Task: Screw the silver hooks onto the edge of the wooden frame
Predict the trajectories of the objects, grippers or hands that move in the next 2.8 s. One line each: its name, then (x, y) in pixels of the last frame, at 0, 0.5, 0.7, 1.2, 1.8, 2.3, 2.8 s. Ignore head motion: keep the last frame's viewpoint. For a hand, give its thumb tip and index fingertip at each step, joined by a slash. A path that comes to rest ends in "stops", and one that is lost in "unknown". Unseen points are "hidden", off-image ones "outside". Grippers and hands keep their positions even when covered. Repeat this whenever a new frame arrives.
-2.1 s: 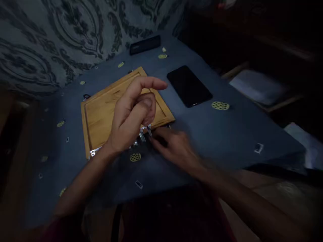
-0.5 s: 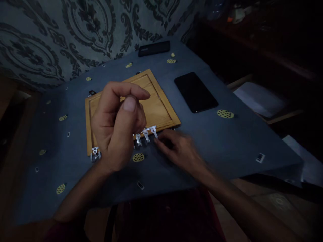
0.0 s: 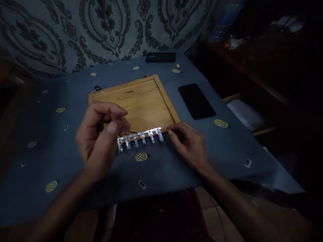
yellow and black screwdriver: (105, 126) (84, 123) (102, 120) (103, 148) (124, 125) (148, 114) (151, 113)
left hand: (123, 121)/(126, 116) (102, 121)/(106, 114) (118, 114)/(127, 113) (105, 134)/(108, 132) (133, 113)/(142, 114) (161, 108)/(170, 106) (163, 108)/(171, 107)
right hand: (170, 131)/(167, 132) (166, 136)/(161, 134) (166, 136)/(160, 134) (160, 140)/(162, 138) (167, 135)/(169, 142) (165, 119)/(164, 124) (166, 122)/(164, 126)

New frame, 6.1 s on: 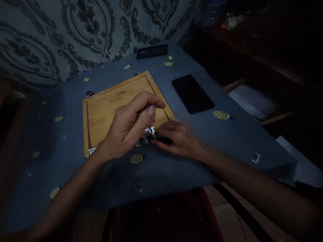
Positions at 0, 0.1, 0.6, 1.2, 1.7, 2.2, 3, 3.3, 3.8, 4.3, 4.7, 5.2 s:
yellow and black screwdriver: (139, 114) (138, 113) (138, 113) (141, 115) (143, 108) (141, 108) (138, 109) (125, 108) (135, 114) (145, 120) (141, 109) (144, 108)
left hand: (156, 107)/(167, 108) (151, 106)/(163, 105) (151, 107)/(160, 108) (152, 108)/(164, 111) (153, 102)/(162, 106) unknown

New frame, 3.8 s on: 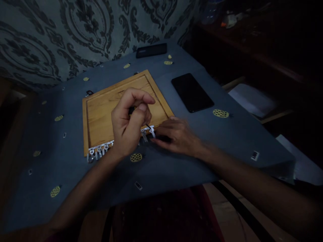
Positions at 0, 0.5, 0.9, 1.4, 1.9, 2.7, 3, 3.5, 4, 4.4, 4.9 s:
yellow and black screwdriver: (134, 112) (144, 118) (140, 107) (143, 106) (146, 106) hidden hidden (124, 120) (130, 117) (133, 117) (143, 113)
left hand: (146, 102)/(154, 105) (160, 113)/(171, 114) (159, 100)/(164, 103) (168, 91)/(168, 102) (173, 91)/(173, 105) (126, 95)/(138, 110) (90, 109)/(110, 120) (138, 108)/(150, 113) (142, 106)/(153, 113) (146, 110)/(157, 113) (162, 103)/(171, 106)

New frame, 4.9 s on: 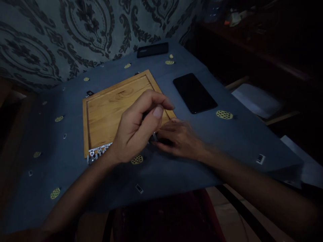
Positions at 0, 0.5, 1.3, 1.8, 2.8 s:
yellow and black screwdriver: (145, 116) (146, 115) (149, 113) (149, 112) (124, 109)
left hand: (165, 106)/(174, 109) (169, 102)/(177, 107) (172, 96)/(160, 120) (168, 92)/(159, 118) (146, 82)/(137, 118)

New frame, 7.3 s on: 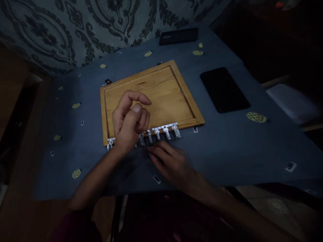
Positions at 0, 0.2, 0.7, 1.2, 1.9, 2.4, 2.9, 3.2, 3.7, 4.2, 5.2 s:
yellow and black screwdriver: hidden hidden hidden hidden hidden hidden hidden (143, 118) (137, 109) (134, 110) hidden
left hand: (144, 100)/(148, 106) (146, 101)/(149, 104) (147, 103)/(154, 108) (145, 103)/(152, 108) (144, 103)/(154, 109) (146, 105)/(157, 111) (155, 104)/(162, 109) (159, 100)/(168, 101) (158, 97)/(165, 103) (156, 94)/(158, 101) (144, 104)/(152, 106)

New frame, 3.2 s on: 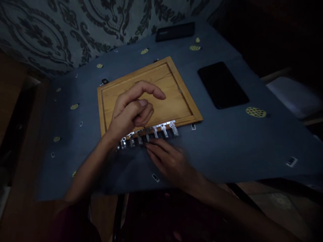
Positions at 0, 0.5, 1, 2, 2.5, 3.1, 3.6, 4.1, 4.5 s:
yellow and black screwdriver: (137, 117) (130, 108) (128, 109) hidden hidden hidden hidden (130, 117) hidden
left hand: (152, 97)/(161, 99) (150, 95)/(158, 101) (148, 92)/(151, 99) (136, 103)/(143, 105) (141, 103)/(145, 106) (144, 106)/(152, 107) (146, 108)/(157, 113) (153, 107)/(155, 115) (143, 104)/(145, 109)

